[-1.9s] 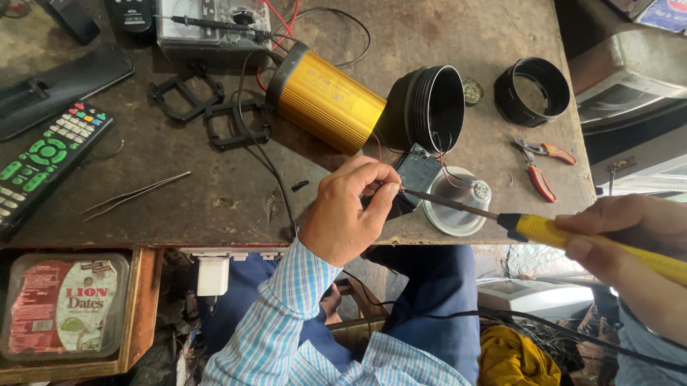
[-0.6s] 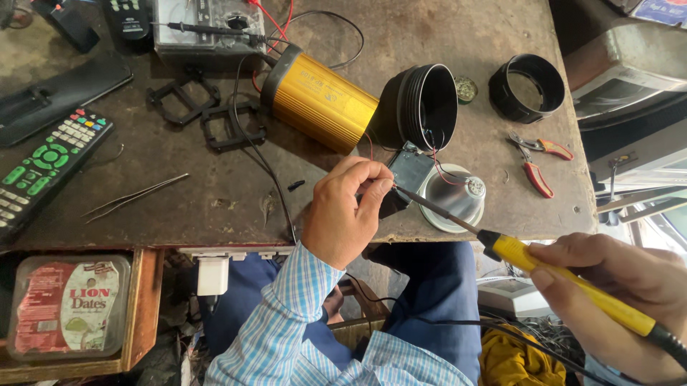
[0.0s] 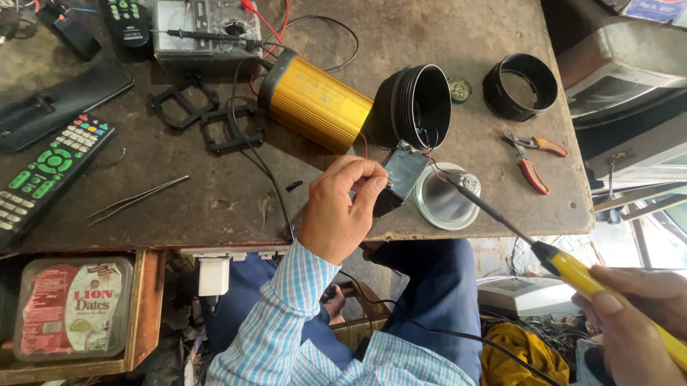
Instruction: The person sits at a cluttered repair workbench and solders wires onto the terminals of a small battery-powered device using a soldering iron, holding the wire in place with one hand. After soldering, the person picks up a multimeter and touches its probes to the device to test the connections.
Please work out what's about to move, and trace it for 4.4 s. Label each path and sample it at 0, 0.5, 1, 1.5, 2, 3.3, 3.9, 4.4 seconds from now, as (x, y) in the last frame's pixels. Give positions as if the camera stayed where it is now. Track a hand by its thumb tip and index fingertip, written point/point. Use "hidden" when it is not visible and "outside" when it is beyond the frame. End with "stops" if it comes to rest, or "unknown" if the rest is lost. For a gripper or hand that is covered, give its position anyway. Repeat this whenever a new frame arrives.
yellow soldering iron: (580, 277) (583, 292) (590, 314) (589, 313) (580, 317) (524, 289) (499, 268) (498, 262)
left hand: (382, 178)/(380, 175) (376, 174)/(373, 172) (369, 170)/(366, 167) (327, 174)/(316, 149) (353, 185)/(390, 135) (367, 173)/(373, 165) (380, 175)/(379, 174) (378, 175)/(379, 173)
right hand: (601, 286)/(596, 270) (614, 313)/(609, 305) (617, 336)/(609, 326) (610, 338)/(605, 328) (603, 343)/(594, 331) (543, 305)/(545, 290) (518, 278)/(519, 268) (514, 274)/(517, 258)

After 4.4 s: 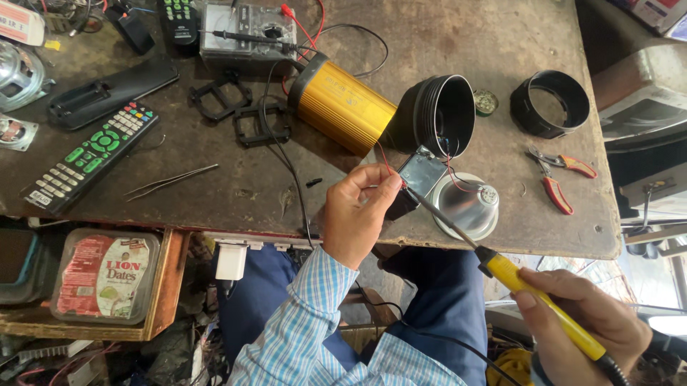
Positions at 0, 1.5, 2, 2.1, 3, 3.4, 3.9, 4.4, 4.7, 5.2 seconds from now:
yellow soldering iron: (512, 277) (563, 233) (570, 230) (571, 232) (579, 224) (594, 230) outside (479, 318) (434, 254) hidden
thin red wire: (383, 157) (370, 163) (369, 164) (368, 164) (370, 163) (372, 164) (357, 161) (354, 161) (364, 156) (371, 180)
left hand: (397, 179)/(398, 178) (364, 187)/(371, 182) (367, 187)/(373, 181) (367, 188)/(374, 182) (369, 186)/(374, 183) (367, 186)/(374, 182) (354, 178)/(347, 172) (342, 183)/(345, 169) (362, 186)/(362, 170) (377, 214)/(382, 204)
right hand: (528, 291)/(533, 275) (589, 246)/(580, 229) (593, 240)/(587, 224) (591, 242)/(587, 224) (600, 232)/(600, 215) (618, 233)/(617, 219) outside (467, 329)/(469, 312) (425, 249)/(428, 242) (404, 214)/(409, 204)

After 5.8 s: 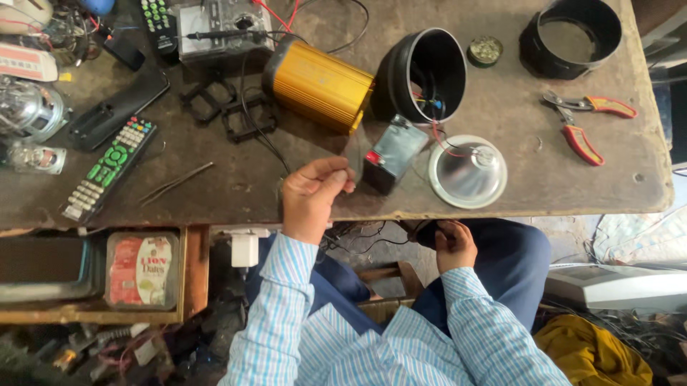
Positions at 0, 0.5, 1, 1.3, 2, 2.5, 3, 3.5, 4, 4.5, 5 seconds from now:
small black battery: (394, 153) (394, 153) (394, 153) (394, 153) (418, 145) stops
thin red wire: (347, 147) (348, 138) (346, 148) (359, 136) (360, 146) (360, 153) stops
left hand: (341, 177)/(345, 167) (345, 171)/(344, 153) (349, 178)/(347, 166) (362, 165)/(361, 154) (365, 178)/(366, 166) (368, 184)/(369, 175) (367, 186)/(368, 176) (370, 185)/(370, 175) (369, 191)/(371, 181) stops
right hand: (433, 221)/(438, 211) (424, 242)/(425, 231) (390, 255)/(391, 248) (388, 208)/(395, 202) (424, 185)/(462, 169) (376, 201)/(391, 189) (376, 196)/(380, 191) (394, 200)/(384, 203) (386, 198)/(372, 210) (382, 207)/(394, 195) (392, 197)/(384, 222)

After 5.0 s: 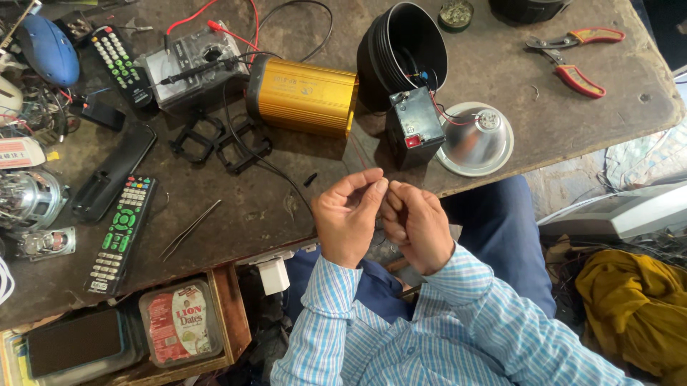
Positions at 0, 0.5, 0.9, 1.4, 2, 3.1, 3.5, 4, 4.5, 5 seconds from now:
thin red wire: (362, 151) (362, 150) (362, 151) (362, 151) (362, 148) (346, 145) (344, 138) (344, 150) (345, 151) (361, 146)
small round flux tin: (455, 16) (455, 16) (455, 16) (455, 16) (455, 16) (455, 16) outside (428, 200) (394, 188) (389, 182)
left hand: (382, 182)/(380, 173) (383, 180)/(379, 171) (385, 182)/(381, 172) (383, 181)/(380, 171) (382, 177)/(384, 167) (358, 159)/(355, 152) (345, 149)/(346, 146) (359, 169)/(358, 167) (361, 174)/(358, 174) (366, 177)/(361, 177)
right hand: (402, 183)/(402, 209) (395, 186)/(396, 185) (404, 179)/(401, 203) (396, 191)/(400, 177) (405, 177)/(396, 179) (450, 22)/outside (445, 7)/outside (418, 227)/(475, 166) (377, 208)/(428, 171) (370, 196)/(416, 165)

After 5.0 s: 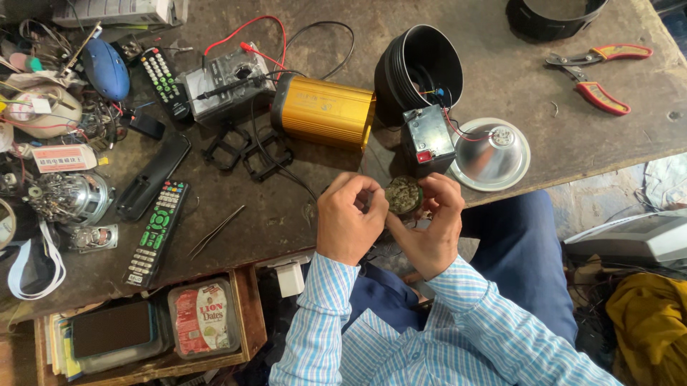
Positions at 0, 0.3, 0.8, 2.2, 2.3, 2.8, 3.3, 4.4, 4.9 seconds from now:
yellow soldering iron: hidden hidden hidden hidden hidden (464, 208) outside (496, 241) (487, 241)
thin red wire: (378, 161) (378, 162) (376, 162) (362, 170) (363, 170) (363, 168) (363, 162) (381, 156) (383, 157)
small round flux tin: (404, 196) (402, 198) (404, 203) (510, 75) stops
left hand: (381, 190)/(377, 190) (382, 189)/(377, 191) (383, 190)/(378, 191) (367, 198)/(368, 192) (369, 199)/(369, 193) (371, 201)/(372, 194) (377, 194)/(377, 192) (392, 196)/(390, 197) (391, 200)/(391, 204)
right hand: (385, 208)/(431, 181) (388, 209)/(429, 180) (389, 216)/(430, 187) (454, 186)/(464, 175) (449, 189)/(458, 180) (445, 201)/(444, 207) (678, 290)/(667, 254) (505, 244)/(507, 227) (497, 244)/(497, 228)

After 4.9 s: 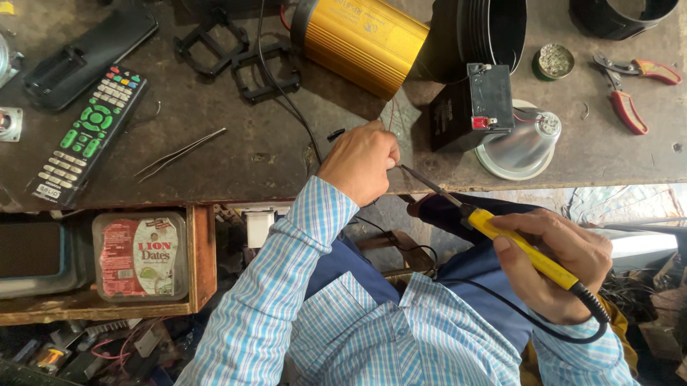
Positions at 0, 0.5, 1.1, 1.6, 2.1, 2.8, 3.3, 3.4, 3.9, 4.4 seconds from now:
yellow soldering iron: (492, 227) (488, 230) (513, 229) (489, 235) (483, 232) (486, 218) (558, 274) (565, 279) (567, 267) (568, 265)
thin red wire: (391, 115) (390, 115) (388, 112) (386, 110) (386, 111) (385, 112) (382, 109) (392, 105) (410, 90) (398, 104)
left hand: (386, 164)/(386, 168) (388, 166)/(385, 168) (386, 161)/(387, 161) (387, 156)/(385, 159) (387, 160)/(382, 164) (386, 156)/(385, 156) (393, 154)/(391, 151) (403, 144)/(397, 138) (416, 117)/(413, 110) (421, 139)/(421, 132)
right hand: (503, 232)/(505, 217) (501, 239)/(502, 229) (530, 237)/(527, 225) (499, 248)/(502, 235) (493, 244)/(495, 231) (494, 231)/(491, 214) (582, 289)/(574, 278) (590, 295)/(582, 280) (590, 282)/(587, 269) (586, 279)/(583, 265)

